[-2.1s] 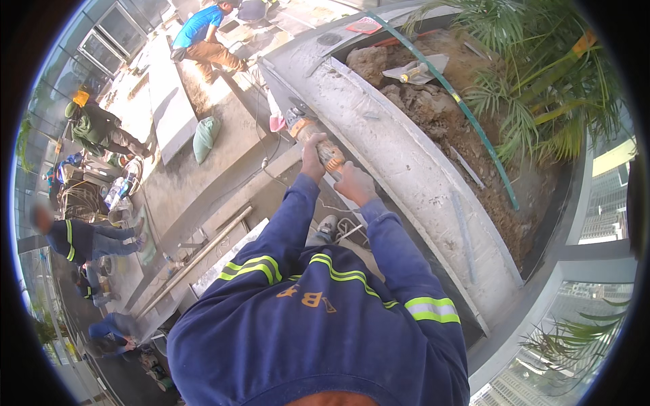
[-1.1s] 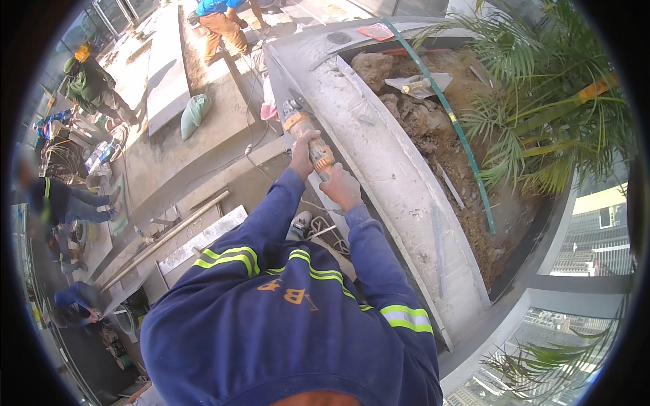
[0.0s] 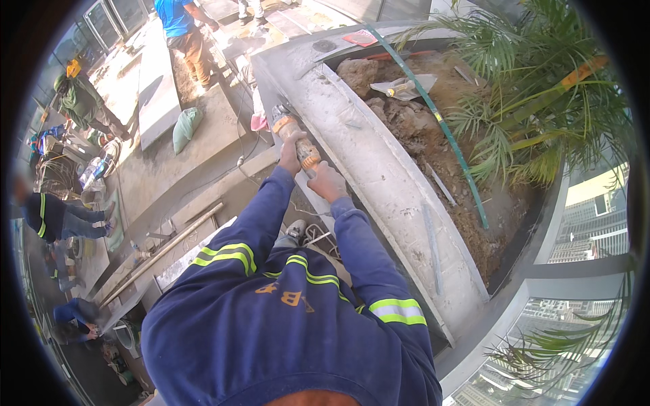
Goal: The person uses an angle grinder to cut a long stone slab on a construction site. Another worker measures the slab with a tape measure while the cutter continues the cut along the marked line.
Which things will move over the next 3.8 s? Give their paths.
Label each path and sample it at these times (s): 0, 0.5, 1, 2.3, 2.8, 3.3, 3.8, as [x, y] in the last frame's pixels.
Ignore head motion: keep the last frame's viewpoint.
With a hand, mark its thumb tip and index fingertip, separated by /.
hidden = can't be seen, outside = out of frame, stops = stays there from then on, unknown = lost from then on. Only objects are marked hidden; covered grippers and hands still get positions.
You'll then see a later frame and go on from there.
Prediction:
right hand: [311, 182]/[323, 171] [314, 188]/[326, 177] [314, 186]/[326, 176] [316, 186]/[325, 178] [314, 189]/[326, 179] [318, 192]/[327, 184] [316, 186]/[325, 178]

